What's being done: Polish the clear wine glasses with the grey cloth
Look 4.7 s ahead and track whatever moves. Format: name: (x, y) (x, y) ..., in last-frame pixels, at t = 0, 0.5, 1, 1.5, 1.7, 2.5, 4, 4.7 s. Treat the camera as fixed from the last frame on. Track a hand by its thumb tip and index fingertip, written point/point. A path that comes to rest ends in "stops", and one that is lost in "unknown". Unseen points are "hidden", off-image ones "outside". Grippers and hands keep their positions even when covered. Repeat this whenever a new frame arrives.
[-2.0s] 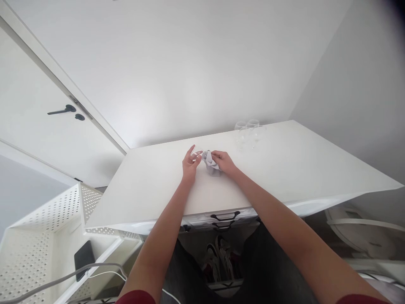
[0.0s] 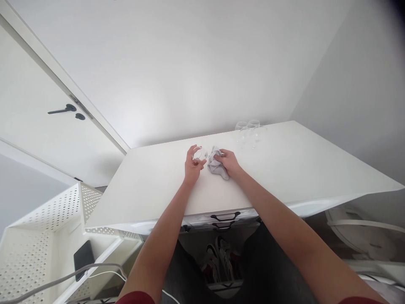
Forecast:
grey cloth: (217, 164) (219, 166) hidden hidden hidden hidden (220, 178) (220, 178)
clear wine glass: (199, 155) (194, 154) (198, 155) (236, 151) (265, 149) (261, 143) stops
left hand: (206, 160)/(196, 145) (201, 156)/(189, 147) (204, 157)/(194, 148) (198, 154)/(194, 154) (199, 154)/(196, 158) (206, 160)/(195, 169) (205, 178)/(192, 179) (206, 176)/(193, 179)
right hand: (213, 155)/(214, 155) (216, 160)/(214, 162) (210, 170)/(199, 169) (238, 171)/(233, 163) (265, 170)/(258, 162) (264, 166)/(260, 158) (210, 178)/(214, 180) (209, 176)/(213, 178)

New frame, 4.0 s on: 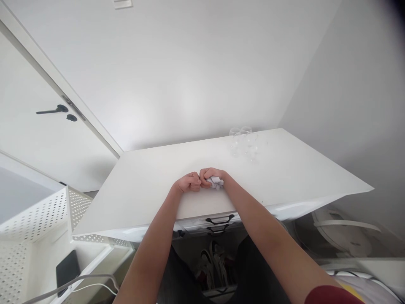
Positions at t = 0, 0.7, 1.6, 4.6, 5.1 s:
grey cloth: (215, 182) (215, 181) (202, 177) hidden (186, 198)
clear wine glass: (252, 148) (252, 148) (252, 148) (139, 168) (142, 171)
left hand: (201, 182)/(188, 182) (202, 179)/(189, 182) (200, 168)/(200, 167) unknown
right hand: (205, 181)/(210, 183) (205, 179)/(208, 181) (211, 168)/(207, 162) (132, 162)/(136, 158) (247, 134)/(247, 135)

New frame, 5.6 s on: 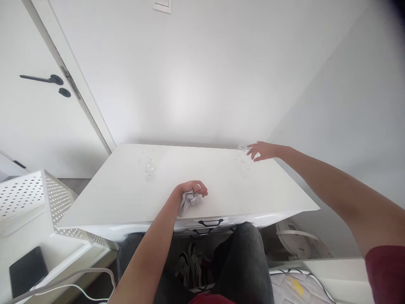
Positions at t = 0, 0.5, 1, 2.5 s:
clear wine glass: (245, 155) (241, 154) (238, 157) (207, 161)
right hand: (254, 162)/(254, 162) (247, 162)/(246, 163) (240, 159)/(239, 160) (209, 160)/(207, 161)

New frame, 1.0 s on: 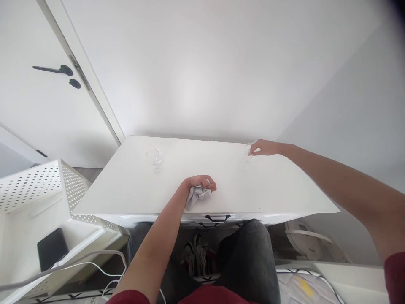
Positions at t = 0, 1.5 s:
clear wine glass: (251, 152) (217, 156)
right hand: (252, 154)/(250, 155) (219, 155)/(216, 155)

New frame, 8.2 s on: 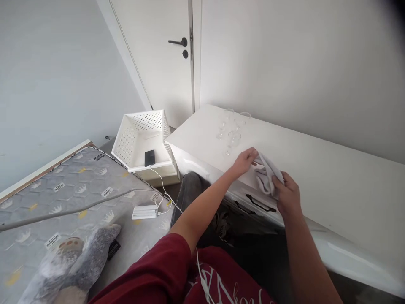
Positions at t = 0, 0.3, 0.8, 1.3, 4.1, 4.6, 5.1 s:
grey cloth: (267, 176) (265, 198) (260, 201) (251, 214) hidden hidden (291, 162)
clear wine glass: (234, 140) (234, 140) (234, 140) (234, 140) (266, 140) (274, 141) (281, 147)
left hand: (260, 152)/(256, 159) (264, 163)/(259, 170) (268, 167)/(261, 177) (246, 179)/(244, 188) (270, 143)/(264, 132) (274, 145)/(277, 134) (275, 150)/(278, 139)

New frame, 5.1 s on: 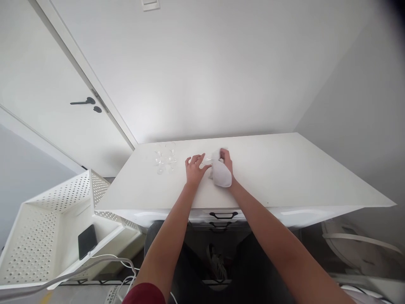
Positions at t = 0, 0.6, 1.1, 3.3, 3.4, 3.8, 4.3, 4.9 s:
grey cloth: (220, 171) (212, 166) (210, 166) (214, 163) (216, 163) (213, 164) (212, 163) (209, 167)
clear wine glass: (209, 160) (207, 164) (203, 162) (205, 163) (207, 162) (206, 163) (205, 162) (202, 164)
left hand: (208, 164)/(206, 155) (206, 166)/(207, 158) (192, 157)/(191, 165) unknown
right hand: (213, 160)/(216, 152) (214, 166)/(207, 154) (208, 170)/(206, 154) (213, 163)/(212, 154) (216, 161)/(215, 153) (213, 165)/(211, 155) (210, 166)/(212, 153) (208, 171)/(207, 156)

